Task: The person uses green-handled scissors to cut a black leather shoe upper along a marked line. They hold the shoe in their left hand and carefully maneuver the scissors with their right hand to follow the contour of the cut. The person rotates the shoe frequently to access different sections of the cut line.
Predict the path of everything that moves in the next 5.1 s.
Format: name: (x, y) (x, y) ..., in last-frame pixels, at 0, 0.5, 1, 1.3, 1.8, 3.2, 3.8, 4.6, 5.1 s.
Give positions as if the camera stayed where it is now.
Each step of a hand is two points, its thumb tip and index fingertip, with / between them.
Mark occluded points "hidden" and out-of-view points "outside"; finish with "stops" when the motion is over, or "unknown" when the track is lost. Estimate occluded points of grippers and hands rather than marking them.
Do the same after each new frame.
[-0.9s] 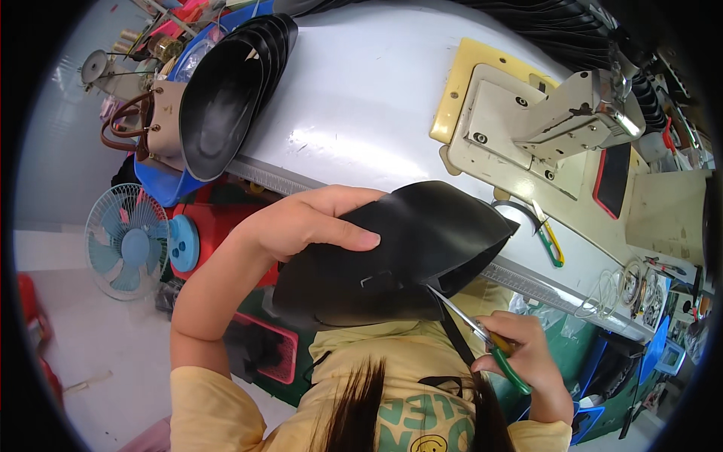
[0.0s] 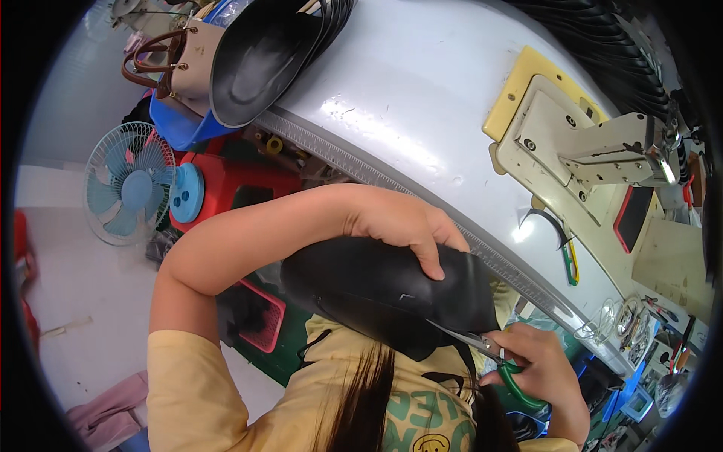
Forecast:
black leather shoe upper: (384, 289) (385, 289) (414, 184) (438, 197) (448, 201) (465, 225) (466, 237) (431, 259) (215, 69)
green-handled scissors: (488, 349) (482, 351) (537, 334) (505, 277) (498, 293) (509, 319) (545, 315) (542, 285) (531, 253)
left hand: (436, 281)/(457, 279) (438, 291)/(450, 294) (396, 194)/(422, 155) (429, 230)/(446, 176) (444, 263)/(460, 212) (475, 299)/(503, 264) (455, 278)/(479, 255) (405, 216)/(439, 225) (277, 56)/(267, 49)
right hand: (481, 385)/(489, 341) (473, 388)/(480, 343) (507, 365)/(532, 307) (470, 312)/(509, 249) (463, 326)/(505, 262) (456, 357)/(519, 285) (492, 340)/(543, 280) (510, 298)/(542, 255) (516, 272)/(546, 242)

